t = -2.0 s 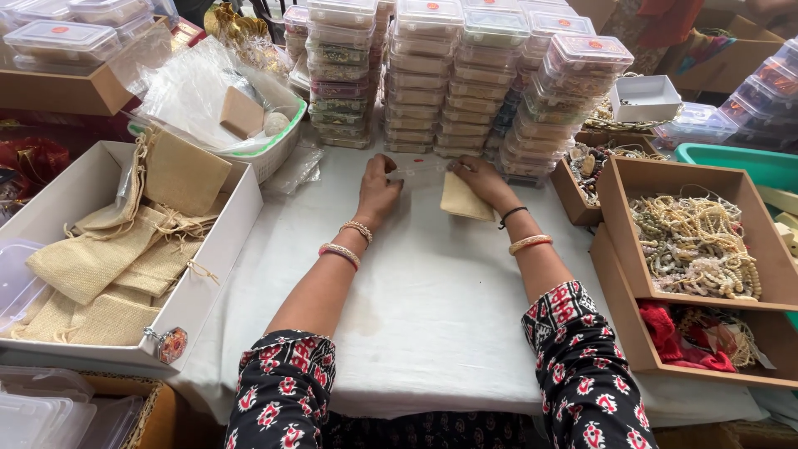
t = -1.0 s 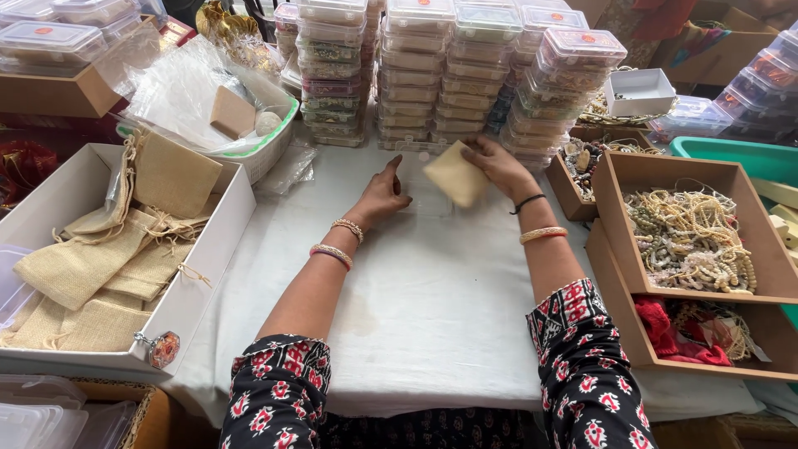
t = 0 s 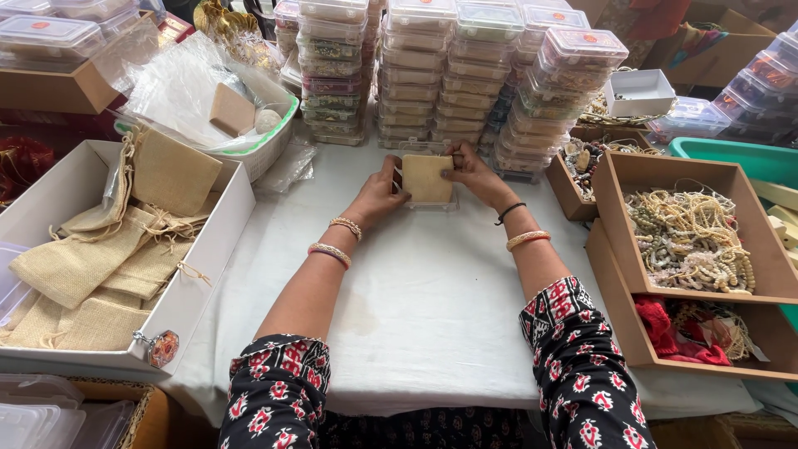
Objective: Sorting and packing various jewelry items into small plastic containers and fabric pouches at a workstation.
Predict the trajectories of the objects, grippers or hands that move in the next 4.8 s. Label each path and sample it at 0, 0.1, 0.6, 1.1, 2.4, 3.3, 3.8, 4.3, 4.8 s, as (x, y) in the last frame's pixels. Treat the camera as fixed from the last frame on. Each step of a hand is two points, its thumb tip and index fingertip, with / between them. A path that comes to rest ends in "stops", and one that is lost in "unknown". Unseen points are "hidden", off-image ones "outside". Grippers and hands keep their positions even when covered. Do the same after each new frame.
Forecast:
small clear plastic box with red sticker: (428, 190) (428, 188) (434, 199) (436, 203) (445, 206) (440, 183) (432, 188) stops
beige jute pouch: (426, 178) (428, 178) (437, 197) (437, 202) (446, 204) (447, 195) (433, 189) stops
left hand: (409, 194)/(400, 165) (410, 195)/(402, 156) (419, 198)/(419, 182) (419, 198)/(420, 189) (427, 194)/(423, 192) (428, 207)/(437, 190) (414, 196)/(406, 195) (412, 205)/(409, 190) (415, 206)/(412, 190)
right hand: (442, 173)/(445, 154) (444, 169)/(443, 161) (441, 171)/(439, 169) (438, 192)/(440, 189) (449, 189)/(445, 187) (444, 181)/(456, 150) (451, 192)/(445, 173) (452, 205)/(440, 186) (447, 212)/(443, 187)

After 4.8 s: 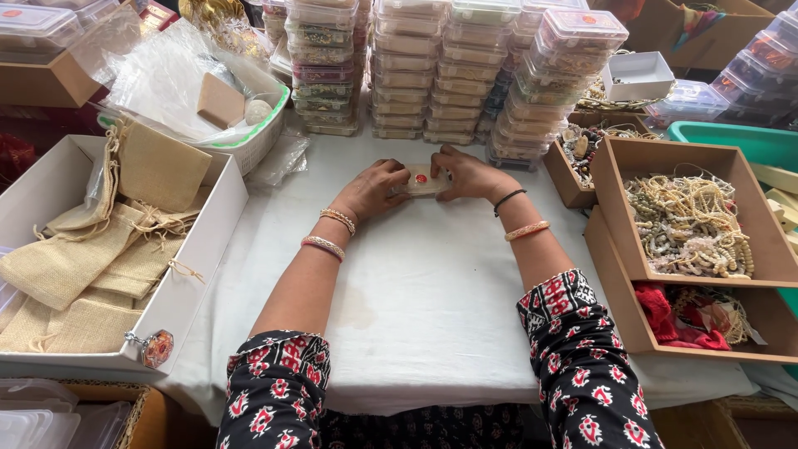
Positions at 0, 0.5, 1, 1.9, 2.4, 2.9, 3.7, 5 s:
small clear plastic box with red sticker: (424, 182) (422, 182) (424, 172) (429, 164) (430, 165) (428, 155) (434, 160) outside
beige jute pouch: (424, 183) (422, 184) (423, 173) (425, 169) (426, 170) (424, 158) (429, 165) outside
left hand: (408, 198)/(404, 181) (408, 201)/(410, 175) (408, 190)/(406, 158) (400, 176)/(407, 153) (397, 169)/(410, 160) (394, 163)/(404, 157) (416, 175)/(418, 144) outside
right hand: (441, 204)/(436, 178) (433, 200)/(434, 172) (429, 165)/(424, 155) (437, 149)/(428, 153) (435, 152)/(421, 160) (449, 145)/(423, 144) (435, 163)/(421, 149) (431, 186)/(418, 169)

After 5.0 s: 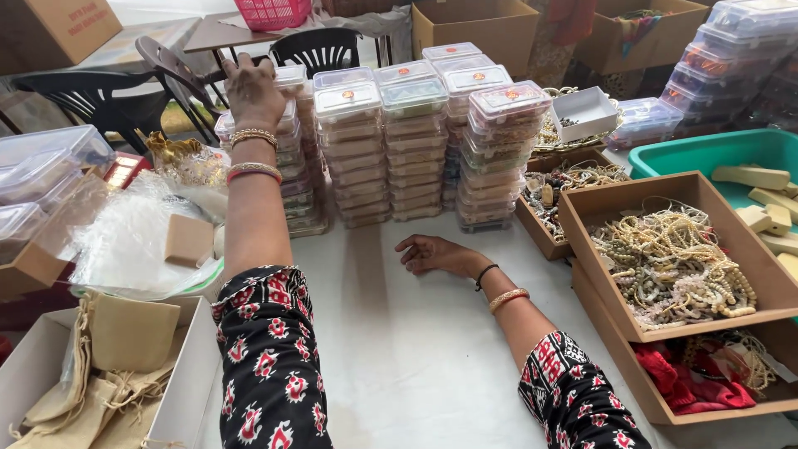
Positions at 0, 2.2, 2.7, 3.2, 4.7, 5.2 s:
pale bead necklace: hidden hidden hidden hidden (785, 168) (604, 188)
right hand: (412, 268)/(397, 252) (679, 207)/(664, 178) (635, 278)/(627, 252) (664, 297)/(655, 271) outside unknown

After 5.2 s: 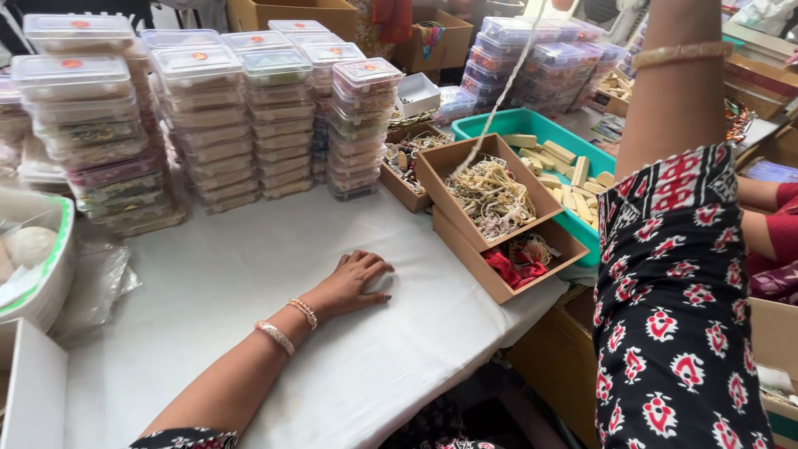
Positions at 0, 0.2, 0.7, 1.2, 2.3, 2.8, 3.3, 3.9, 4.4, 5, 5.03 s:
pale bead necklace: (439, 142) (404, 150) (323, 169) (270, 243) (273, 233) (280, 223) stops
left hand: (389, 299)/(392, 270) (378, 264)/(367, 226) (317, 234)/(322, 230) (251, 238)/(248, 226) (261, 214)/(261, 206) (268, 217)/(267, 207) (270, 218)/(269, 203) (275, 220)/(268, 199) stops

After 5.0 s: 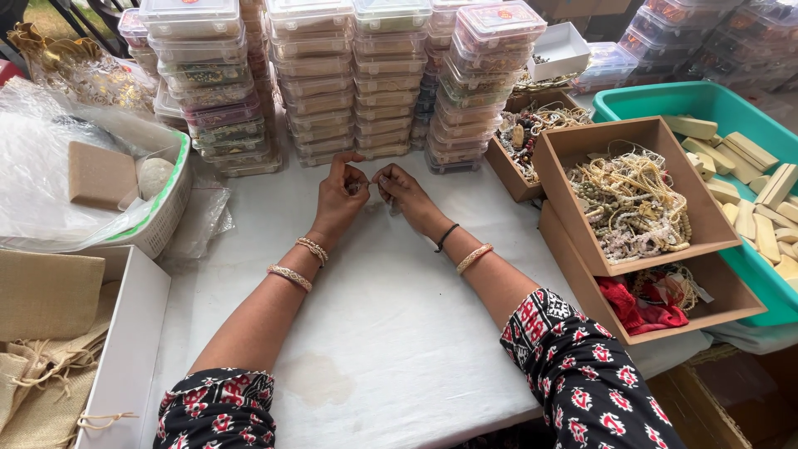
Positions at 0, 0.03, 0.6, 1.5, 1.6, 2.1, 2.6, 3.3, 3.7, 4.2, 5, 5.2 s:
pale bead necklace: (377, 196) (377, 196) (377, 193) (373, 193) (373, 193) (375, 190) (376, 197) (386, 182) (420, 134) (403, 163) (382, 177) (386, 174)
left hand: (367, 185)/(361, 160) (367, 185)/(361, 160) (370, 184)/(365, 159) (368, 185)/(359, 157) (368, 185)/(357, 157) (372, 186)/(367, 156) (377, 184)/(367, 156) (384, 178)/(376, 164) (371, 185)/(378, 178) (376, 174)/(384, 167) (378, 169)/(385, 153) (383, 181)/(387, 156)
right hand: (381, 177)/(376, 185) (381, 177)/(375, 182) (382, 185)/(387, 167) (377, 185)/(384, 172) (376, 185)/(384, 173) (379, 177)/(384, 169) (380, 181)/(379, 181) (391, 169)/(393, 178) (465, 99)/(456, 113) (432, 131)/(417, 135) (388, 177)/(383, 183) (396, 179)/(390, 172)

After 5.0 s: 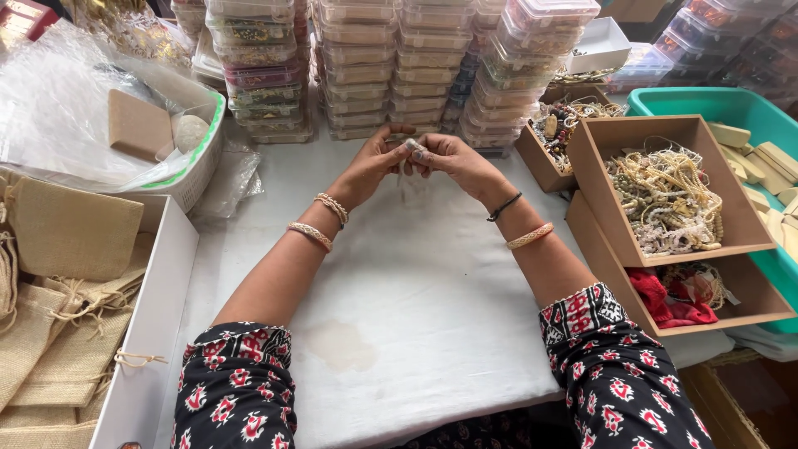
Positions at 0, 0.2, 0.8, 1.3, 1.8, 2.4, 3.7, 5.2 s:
pale bead necklace: (410, 153) (414, 151) (417, 150) (409, 170) (402, 189) (406, 196) (417, 180) (403, 200)
small clear plastic bag: hidden hidden hidden hidden hidden (252, 169) (400, 175) (375, 203)
left hand: (408, 144)/(414, 131) (411, 156)/(415, 134) (409, 138)/(406, 133) (395, 168)/(394, 156) (385, 195)/(384, 185) (234, 174)/(231, 175) (407, 203)/(410, 196) (386, 178)/(391, 170)
right hand: (417, 152)/(411, 159) (423, 156)/(418, 149) (424, 157)/(429, 148) (425, 167)/(428, 159) (418, 177)/(424, 161) (422, 178)/(423, 168) (425, 164)/(423, 163) (415, 204)/(402, 189)

